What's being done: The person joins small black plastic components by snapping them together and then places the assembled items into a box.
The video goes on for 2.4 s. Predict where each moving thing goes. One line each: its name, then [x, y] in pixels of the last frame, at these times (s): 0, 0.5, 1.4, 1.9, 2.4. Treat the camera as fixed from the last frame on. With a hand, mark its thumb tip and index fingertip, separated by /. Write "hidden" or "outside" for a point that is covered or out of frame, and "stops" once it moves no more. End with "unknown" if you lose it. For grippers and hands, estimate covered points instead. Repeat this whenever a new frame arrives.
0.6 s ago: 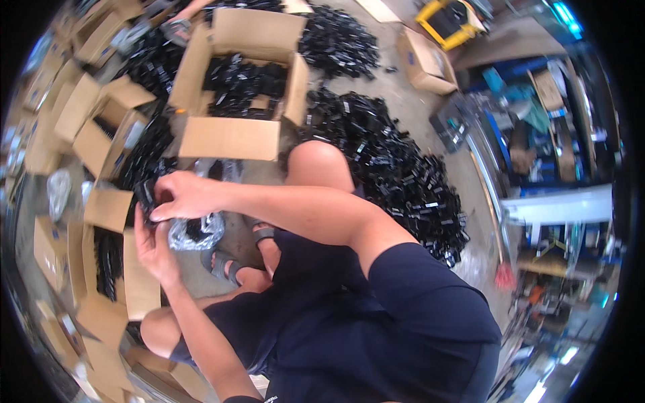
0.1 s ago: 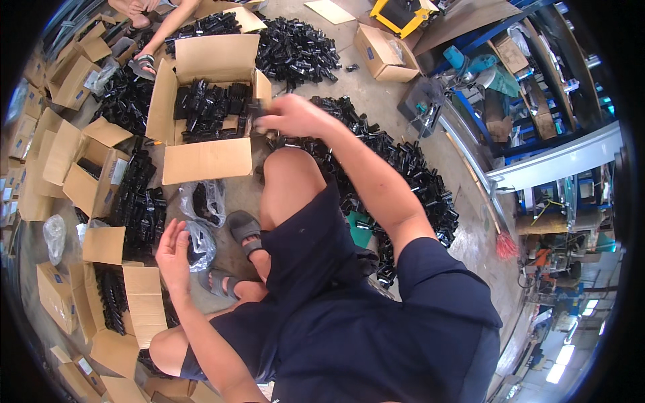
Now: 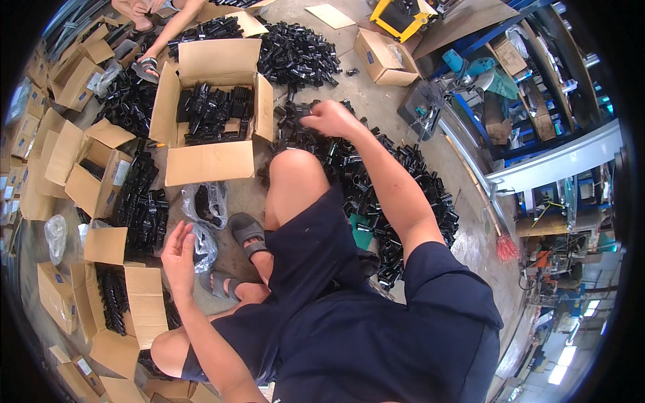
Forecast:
left hand: [191, 235]/[185, 223] [174, 251]/[175, 242] [153, 227]/[153, 222] [131, 225]/[131, 229] [99, 253]/[97, 249]
right hand: [307, 121]/[316, 118] [239, 159]/[240, 155] [239, 252]/[237, 242] [128, 291]/[128, 287] [135, 307]/[135, 307]

